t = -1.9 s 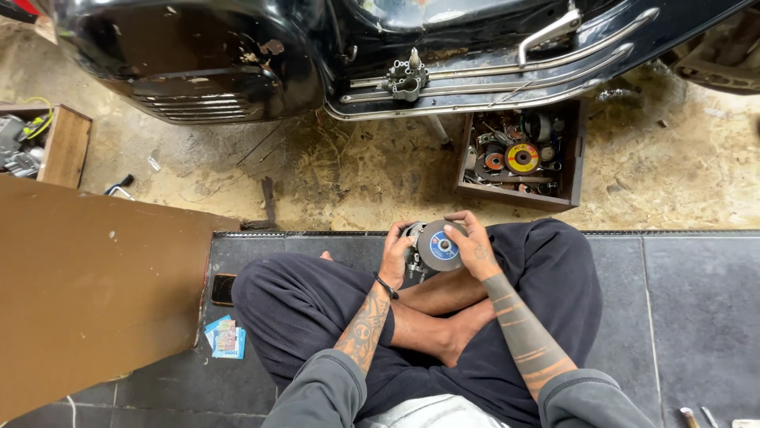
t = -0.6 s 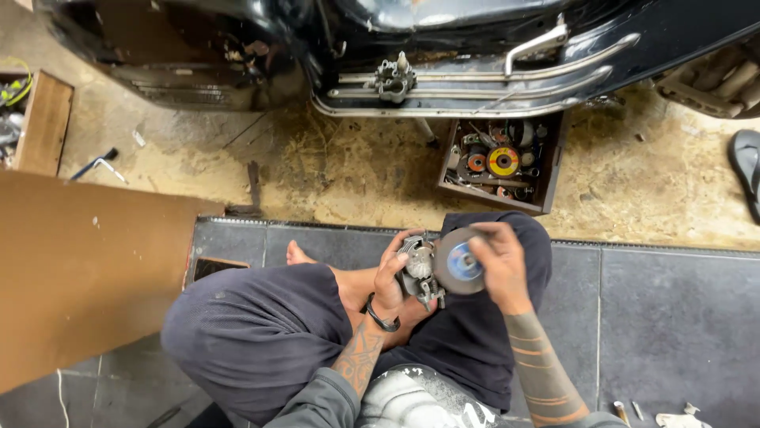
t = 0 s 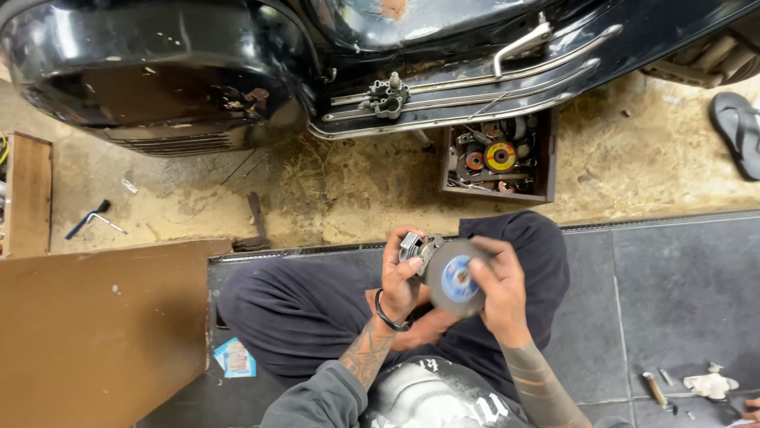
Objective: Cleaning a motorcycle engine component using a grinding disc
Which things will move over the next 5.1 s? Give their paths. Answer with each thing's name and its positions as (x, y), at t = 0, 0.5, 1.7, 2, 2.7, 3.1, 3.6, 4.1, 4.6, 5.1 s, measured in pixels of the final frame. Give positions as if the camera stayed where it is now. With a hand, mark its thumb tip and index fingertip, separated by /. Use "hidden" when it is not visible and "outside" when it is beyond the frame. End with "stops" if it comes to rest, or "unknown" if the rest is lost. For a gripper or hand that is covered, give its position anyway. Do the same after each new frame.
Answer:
gray grinding disc with blue label: (460, 278) (387, 282) (412, 279) (418, 274) (432, 266) (428, 277) (428, 285) (439, 256) (431, 272) (440, 269)
metal engine component with spring: (420, 253) (342, 255) (369, 253) (368, 252) (388, 268) (386, 276) (388, 281) (392, 281) (387, 285) (396, 283)
left hand: (419, 260)/(421, 234) (334, 261)/(340, 242) (362, 254)/(371, 235) (355, 248)/(365, 229) (379, 242)/(397, 230) (388, 242)/(407, 232) (381, 257)/(403, 238) (387, 255)/(403, 244) (389, 260)/(405, 249) (399, 254)/(416, 241)
right hand: (477, 263)/(479, 240) (390, 262)/(391, 241) (417, 257)/(414, 233) (420, 254)/(416, 230) (434, 248)/(426, 223) (424, 258)/(414, 237) (421, 264)/(412, 243) (439, 237)/(431, 214) (431, 250)/(423, 230) (440, 247)/(434, 227)

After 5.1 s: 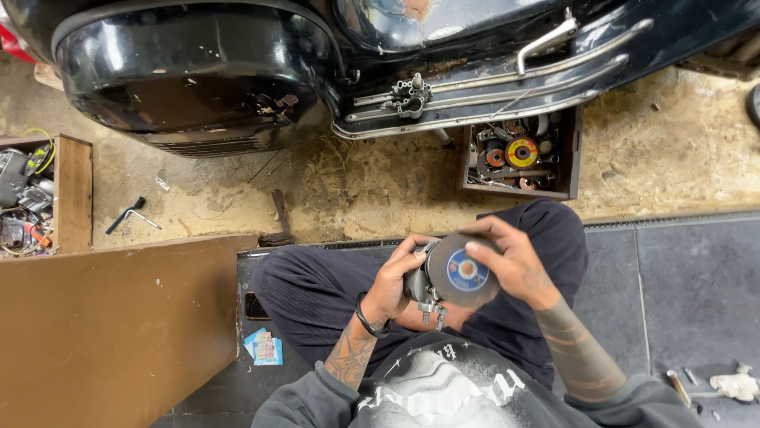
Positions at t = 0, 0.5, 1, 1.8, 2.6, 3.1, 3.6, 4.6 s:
gray grinding disc with blue label: (465, 270) (471, 255) (464, 273) (458, 269) (485, 242) (454, 277) (451, 278) (437, 282)
metal engine component with spring: (422, 283) (424, 281) (421, 284) (416, 287) (416, 272) (412, 284) (409, 270) (406, 267)
left hand: (425, 255)/(441, 242) (419, 256)/(432, 243) (422, 260)/(435, 249) (415, 261)/(427, 250) (399, 252)/(416, 239) (411, 266)/(428, 253) (406, 246)/(427, 235) (396, 244)/(413, 221)
right hand: (466, 249)/(459, 229) (477, 233)/(471, 214) (467, 249)/(461, 231) (460, 246)/(453, 227) (493, 225)/(494, 201) (454, 259)/(456, 225) (453, 253)/(451, 233) (420, 317)/(422, 275)

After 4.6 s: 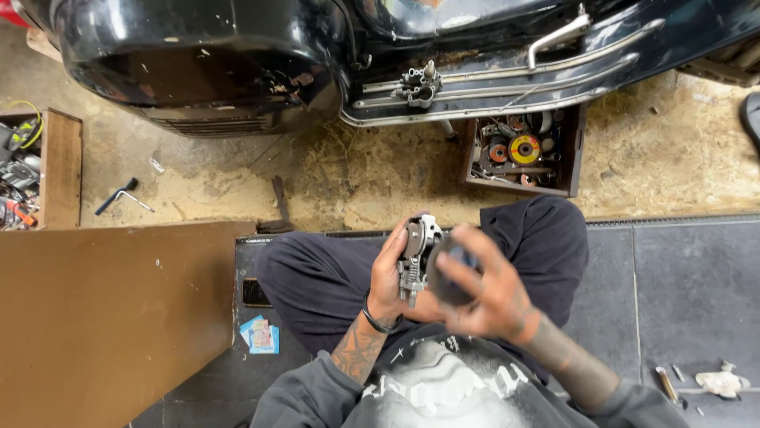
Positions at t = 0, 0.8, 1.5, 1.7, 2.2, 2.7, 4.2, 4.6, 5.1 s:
gray grinding disc with blue label: (452, 269) (472, 258) (456, 277) (478, 253) (476, 314) (476, 365) (495, 203) (457, 170) (437, 180)
metal engine component with spring: (418, 254) (416, 252) (413, 250) (419, 254) (436, 307) (443, 343) (443, 187) (430, 161) (416, 157)
left hand: (409, 231)/(426, 209) (399, 230)/(412, 205) (393, 229)/(406, 205) (398, 231)/(412, 207) (428, 286)/(442, 259) (442, 320)/(453, 300) (439, 165)/(460, 165) (434, 145)/(453, 140) (414, 140)/(435, 131)
right hand: (433, 304)/(439, 261) (452, 284)/(449, 250) (450, 308)/(433, 279) (460, 278)/(456, 244) (466, 348)/(464, 305) (474, 399)/(466, 365) (493, 248)/(486, 199) (447, 202)/(447, 162) (425, 212)/(430, 173)

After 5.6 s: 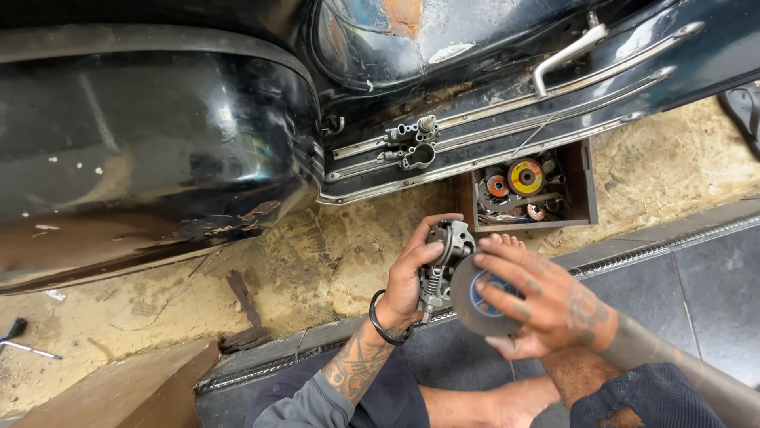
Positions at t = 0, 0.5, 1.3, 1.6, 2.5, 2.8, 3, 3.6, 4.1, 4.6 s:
gray grinding disc with blue label: (492, 294) (491, 281) (506, 284) (511, 283) (525, 272) (525, 273) (530, 272) (516, 299) (504, 302) (493, 297)
metal engine component with spring: (444, 262) (446, 266) (455, 271) (459, 273) (463, 285) (463, 284) (467, 283) (465, 286) (455, 274) (453, 271)
left hand: (440, 246)/(459, 219) (443, 246)/(462, 222) (456, 252)/(479, 230) (461, 254)/(483, 234) (467, 264)/(489, 242) (469, 265)/(490, 242) (470, 266)/(490, 243) (472, 269)/(494, 249) (455, 257)/(476, 236) (446, 254)/(465, 229)
right hand: (490, 345)/(478, 286) (486, 326)/(482, 274) (500, 328)/(498, 277) (504, 333)/(499, 282) (509, 314)/(510, 275) (509, 314)/(513, 278) (510, 314)/(513, 274) (511, 350)/(499, 297) (504, 341)/(489, 304) (489, 343)/(483, 298)

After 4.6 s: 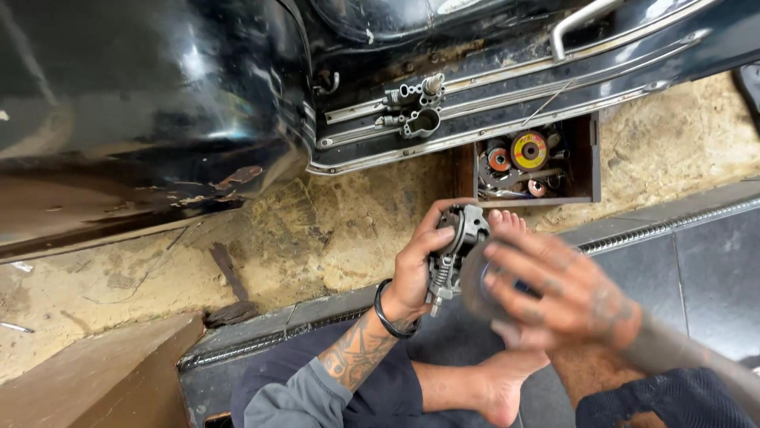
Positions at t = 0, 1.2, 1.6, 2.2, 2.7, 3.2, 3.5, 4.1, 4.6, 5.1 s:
gray grinding disc with blue label: (499, 281) (497, 275) (493, 273) (502, 247) (495, 246) (505, 258) (513, 247) (501, 275) (507, 283) (505, 285)
left hand: (450, 232)/(472, 205) (442, 228)/(461, 196) (439, 223)/(456, 194) (436, 233)/(461, 198) (444, 230)/(466, 199) (452, 234)/(473, 208) (457, 236)/(479, 214) (457, 239)/(485, 216) (459, 240)/(489, 220) (465, 237)/(489, 223)
right hand: (491, 328)/(488, 281) (492, 319)/(487, 274) (485, 316)/(478, 277) (496, 291)/(495, 250) (493, 301)/(488, 251) (499, 307)/(495, 259) (509, 305)/(499, 260) (512, 326)/(492, 284) (509, 325)/(489, 284) (506, 321)/(485, 281)

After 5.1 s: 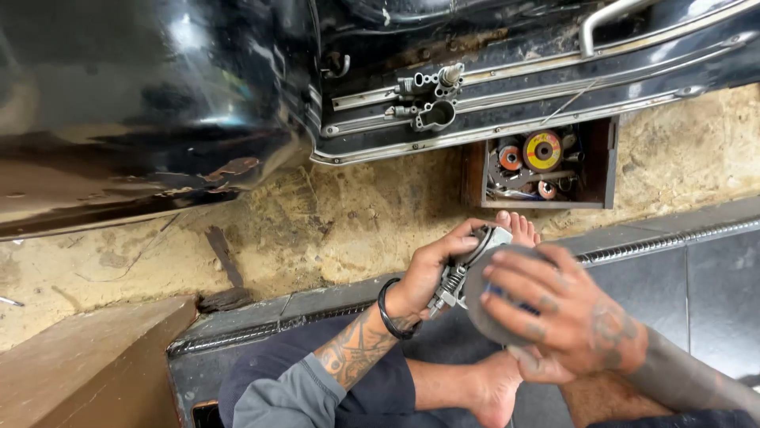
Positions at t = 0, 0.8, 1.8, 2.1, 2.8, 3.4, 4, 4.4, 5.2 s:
gray grinding disc with blue label: (513, 294) (494, 264) (485, 263) (490, 257) (523, 227) (523, 268) (532, 267) stops
metal engine component with spring: (467, 265) (450, 236) (431, 252) (434, 248) (455, 241) (447, 236) (457, 249) stops
left hand: (473, 240)/(500, 226) (445, 241)/(488, 212) (437, 238)/(480, 204) (438, 233)/(478, 205) (457, 231)/(471, 194) (446, 232)/(463, 185) (463, 257)/(480, 201) (466, 260)/(482, 205) (467, 262)/(484, 207)
right hand: (511, 332)/(492, 289) (546, 232)/(508, 230) (495, 238)/(503, 209) (465, 320)/(476, 247) (491, 281)/(503, 219) (492, 315)/(508, 243) (493, 311)/(511, 244) stops

